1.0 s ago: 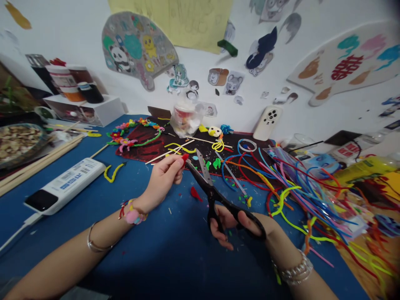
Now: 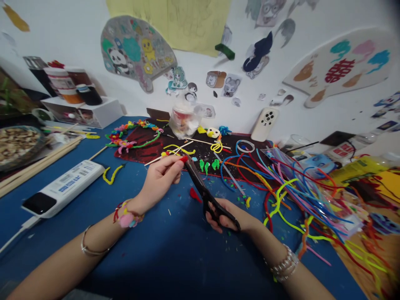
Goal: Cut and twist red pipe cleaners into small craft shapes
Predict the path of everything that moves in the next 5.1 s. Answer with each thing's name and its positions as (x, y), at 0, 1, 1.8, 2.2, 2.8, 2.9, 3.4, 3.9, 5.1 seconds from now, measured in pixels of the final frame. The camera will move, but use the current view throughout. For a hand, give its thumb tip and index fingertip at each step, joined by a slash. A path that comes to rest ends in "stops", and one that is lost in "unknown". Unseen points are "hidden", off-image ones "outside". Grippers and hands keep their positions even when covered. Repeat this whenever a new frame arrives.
black-handled scissors: (206, 194) (207, 194) (208, 195) (210, 197) (206, 196) (207, 197) (208, 197) (227, 178) (235, 172)
red pipe cleaner: (184, 159) (182, 161) (183, 162) (185, 165) (186, 167) (186, 167) (186, 166) (187, 166) (212, 199)
left hand: (183, 164)/(187, 164) (184, 165)/(187, 160) (184, 164)/(188, 162) (186, 167)/(188, 166) (189, 170)/(186, 178) (190, 170)/(186, 178) (188, 169)/(183, 180) (189, 166)/(195, 166) (209, 203)/(212, 198)
right hand: (223, 224)/(213, 218) (231, 222)/(214, 226) (233, 223)/(212, 227) (235, 226)/(212, 229) (220, 225)/(212, 230) (217, 223)/(216, 229) (215, 223)/(218, 232) (235, 202)/(214, 205) (216, 202)/(215, 199)

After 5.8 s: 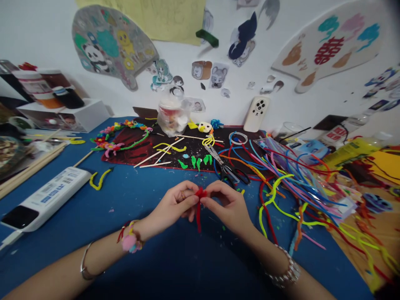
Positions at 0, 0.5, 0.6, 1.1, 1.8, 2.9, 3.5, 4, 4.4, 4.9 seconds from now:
red pipe cleaner: (199, 197) (201, 197) (201, 198) (201, 202) (196, 202) (198, 204) (196, 199) (199, 200) (198, 202) (194, 206)
left hand: (200, 196)/(200, 196) (202, 196)/(201, 196) (202, 196)/(202, 197) (201, 199)/(203, 202) (199, 199)/(200, 203) (201, 202)/(201, 208) (198, 194)/(199, 196) (200, 195)/(202, 197) (200, 197)/(199, 203) (200, 199)/(200, 204)
right hand: (203, 199)/(204, 196) (200, 198)/(203, 197) (201, 198)/(203, 198) (202, 201)/(204, 202) (205, 202)/(201, 197) (210, 202)/(218, 195) (209, 201)/(218, 192) (205, 198)/(211, 191) (202, 202)/(205, 189) (201, 199)/(197, 196)

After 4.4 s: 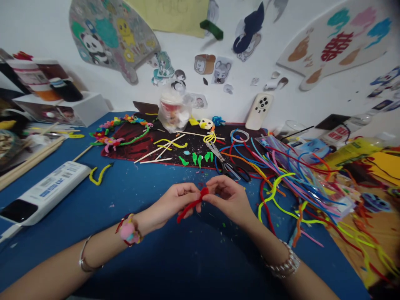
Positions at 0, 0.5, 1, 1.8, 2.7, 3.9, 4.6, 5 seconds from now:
red pipe cleaner: (199, 198) (196, 202) (203, 189) (195, 184) (202, 188) (199, 186) (201, 195) (202, 195)
left hand: (202, 194)/(201, 200) (202, 195)/(201, 200) (197, 193)/(205, 183) (200, 189)/(202, 198) (203, 194)/(202, 208) (192, 198)/(192, 200) (193, 200)/(192, 202) (195, 200)/(192, 204)
right hand: (204, 199)/(207, 185) (203, 196)/(198, 193) (210, 185)/(204, 186) (207, 185)/(202, 182) (211, 182)/(209, 186) (202, 199)/(199, 195) (203, 201)/(203, 200) (206, 200)/(205, 200)

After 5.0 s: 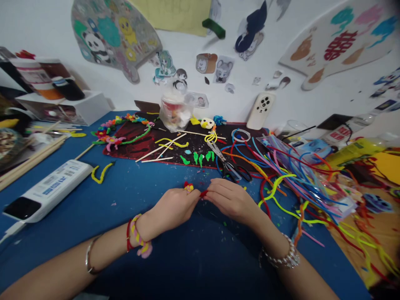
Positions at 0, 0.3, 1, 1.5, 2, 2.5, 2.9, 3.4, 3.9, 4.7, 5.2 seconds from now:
red pipe cleaner: (203, 194) (204, 196) (203, 186) (210, 194) (213, 223) (209, 208) (207, 196) (204, 197) (202, 194) (201, 194) (205, 193)
left hand: (197, 199)/(193, 203) (195, 200)/(206, 188) (196, 193)/(197, 197) (193, 199)/(197, 203) (202, 218)/(195, 220) (197, 207)/(196, 207) (193, 199)/(194, 201) (199, 198)/(200, 207) (203, 199)/(202, 197) (202, 191)/(202, 208) (199, 199)/(203, 197)
right hand: (208, 199)/(206, 199) (207, 201)/(202, 199) (210, 193)/(204, 189) (206, 200)/(205, 200) (210, 223)/(204, 228) (207, 216)/(203, 215) (203, 202)/(204, 201) (206, 197)/(202, 198) (207, 197)/(203, 197) stops

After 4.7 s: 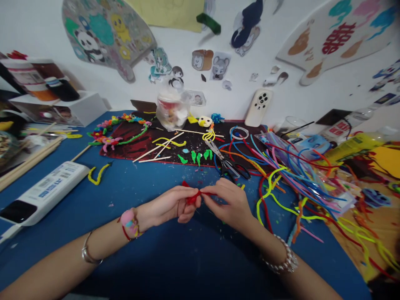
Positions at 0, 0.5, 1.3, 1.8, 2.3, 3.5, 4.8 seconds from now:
red pipe cleaner: (198, 193) (203, 192) (201, 181) (201, 186) (198, 184) (202, 184) (200, 186)
left hand: (199, 190)/(199, 207) (196, 198)/(201, 196) (196, 184)/(199, 185) (200, 190)/(200, 192) (198, 189)/(196, 184) (199, 189)/(202, 190) (202, 192)/(203, 191)
right hand: (206, 194)/(201, 194) (205, 194)/(200, 194) (211, 181)/(211, 180) (202, 188)/(201, 189) (201, 193)/(198, 189) (205, 192)/(203, 185) (207, 194)/(203, 185)

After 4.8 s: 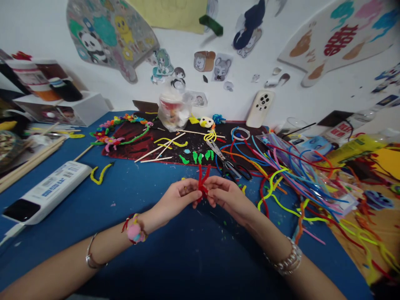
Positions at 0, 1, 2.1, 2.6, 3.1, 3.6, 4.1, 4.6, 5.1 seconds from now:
left hand: (204, 193)/(205, 191) (199, 196)/(199, 199) (205, 195)/(203, 192) (203, 196)/(203, 194) (203, 194)/(201, 195) (203, 193)/(203, 194) (202, 193)/(201, 194) (202, 191)/(201, 195) (203, 193)/(203, 200)
right hand: (209, 194)/(205, 185) (202, 195)/(204, 193) (204, 195)/(204, 197) (205, 195)/(205, 201) (204, 197)/(204, 198) (206, 195)/(207, 198) (202, 194)/(203, 196) (202, 194)/(205, 192) (203, 199)/(208, 198)

